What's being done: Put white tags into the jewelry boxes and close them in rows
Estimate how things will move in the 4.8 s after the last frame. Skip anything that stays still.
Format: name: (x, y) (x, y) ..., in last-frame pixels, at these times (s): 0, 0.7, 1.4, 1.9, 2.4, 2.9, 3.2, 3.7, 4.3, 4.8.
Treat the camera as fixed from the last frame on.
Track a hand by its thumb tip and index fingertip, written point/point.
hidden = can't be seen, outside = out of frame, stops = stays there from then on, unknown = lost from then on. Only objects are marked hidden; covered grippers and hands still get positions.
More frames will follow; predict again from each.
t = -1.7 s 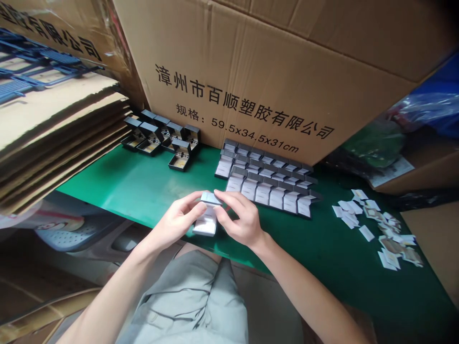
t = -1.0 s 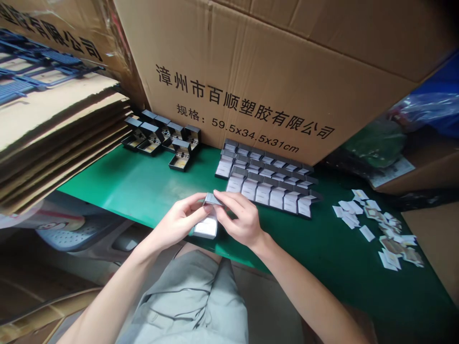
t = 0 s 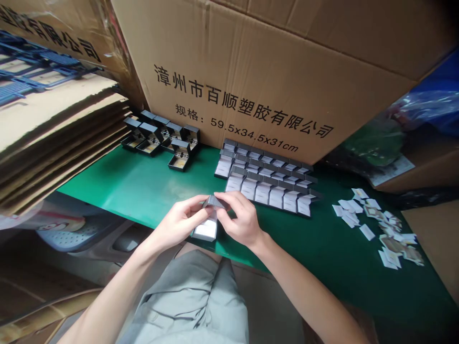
gray jewelry box with white lining: (207, 219) (207, 217) (207, 219) (210, 217) (206, 210) (210, 184) (216, 179) (222, 176) stops
gray hinged jewelry box: (179, 156) (179, 156) (179, 156) (179, 156) (179, 156) (179, 156) (179, 156) (179, 156) (180, 152) (192, 179)
left hand: (213, 209)/(218, 204) (212, 208)/(214, 201) (212, 210)/(214, 196) (205, 223)/(202, 206) (197, 231)/(210, 223) (209, 199)/(212, 197) (210, 195)/(216, 195) (219, 191)/(222, 190) (185, 179)/(189, 169) (181, 202)/(188, 193)
right hand: (221, 206)/(213, 196) (221, 205)/(211, 194) (219, 209)/(209, 189) (221, 209)/(212, 188) (225, 207)/(222, 191) (220, 209)/(218, 216) (216, 213)/(215, 221) (214, 215)/(215, 222) (214, 214)/(214, 222) (214, 212)/(212, 218)

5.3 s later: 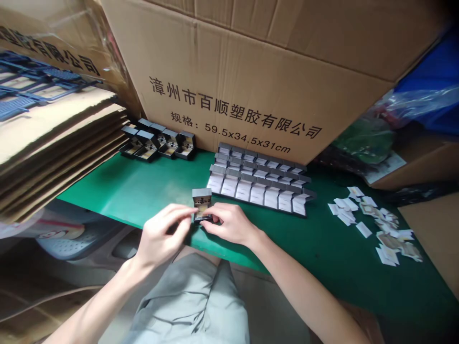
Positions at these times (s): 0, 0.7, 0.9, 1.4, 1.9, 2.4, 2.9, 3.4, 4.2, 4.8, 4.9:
left hand: (188, 217)/(197, 212) (195, 193)/(197, 186) (198, 194)/(199, 192) (199, 196)/(201, 193) (198, 195)/(200, 193) (198, 196)/(199, 194) (198, 197)/(200, 195) (198, 198)/(199, 195) (198, 198)/(199, 195) (195, 194)/(196, 195) (193, 192)/(194, 195)

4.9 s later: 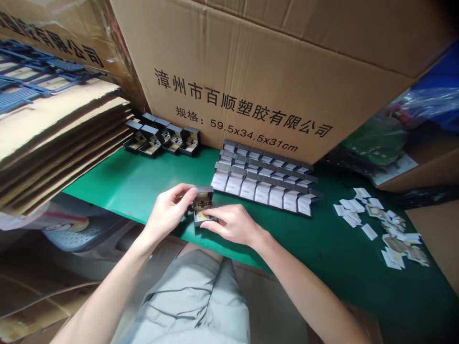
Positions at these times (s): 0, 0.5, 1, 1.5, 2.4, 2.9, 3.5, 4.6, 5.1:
gray hinged jewelry box: (204, 206) (200, 206) (196, 206) (191, 202) (190, 202) (190, 201) (191, 203) (187, 196) (193, 189)
white folded tag insert: hidden hidden hidden hidden hidden hidden (365, 196) (234, 201) (243, 191)
left hand: (197, 190)/(198, 192) (202, 196)/(198, 190) (196, 194)/(187, 191) (193, 188)/(192, 185) (190, 189)/(191, 187) (188, 188)/(189, 190) (189, 190)/(193, 189) (190, 181)/(189, 181) (193, 187)/(193, 175)
right hand: (201, 226)/(201, 216) (205, 225)/(205, 213) (252, 194)/(242, 196) (363, 189)/(356, 188) (347, 201)/(342, 200) unknown

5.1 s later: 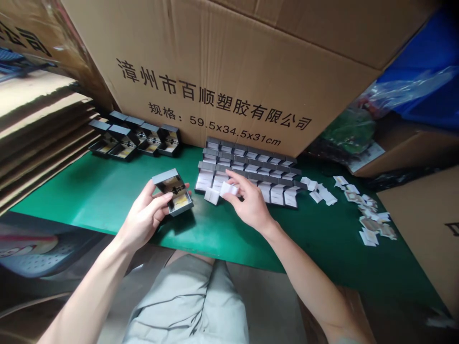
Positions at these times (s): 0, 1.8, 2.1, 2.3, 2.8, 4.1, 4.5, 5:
gray hinged jewelry box: (174, 193) (190, 207) (190, 207) (190, 207) (191, 208) stops
white folded tag insert: (229, 190) (211, 199) (205, 205) (200, 206) (195, 215) (191, 210) stops
left hand: (174, 192)/(174, 178) (185, 201)/(190, 188) (186, 207)/(190, 187) (186, 212)/(187, 182) (188, 219)/(187, 180) (194, 209)/(189, 182) (195, 211)/(191, 182) (193, 214)/(191, 182)
right hand: (225, 194)/(225, 172) (216, 215)/(214, 209) (213, 216)/(207, 215) (210, 221)/(203, 219) (206, 230)/(197, 227) (205, 216)/(202, 213) stops

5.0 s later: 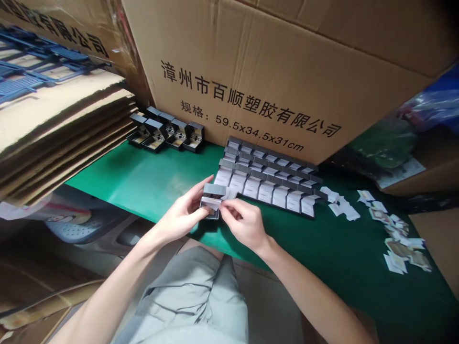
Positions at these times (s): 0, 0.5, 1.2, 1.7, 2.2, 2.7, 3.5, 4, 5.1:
gray hinged jewelry box: (212, 202) (212, 202) (210, 205) (211, 203) (211, 204) (211, 204) (208, 207) (214, 218) (212, 201)
left hand: (211, 207)/(212, 176) (212, 207)/(213, 177) (211, 209)/(215, 183) (213, 208)/(214, 181) (213, 207)/(215, 181) (212, 208)/(215, 182) (215, 211)/(217, 188) (214, 222)/(226, 195) (205, 206)/(215, 193)
right hand: (223, 208)/(219, 209) (221, 210)/(217, 211) (220, 210)/(216, 212) (221, 209)/(217, 211) (222, 208)/(219, 209) (220, 208)/(217, 210) (214, 215)/(221, 207) (213, 215)/(213, 206) (224, 202)/(210, 191)

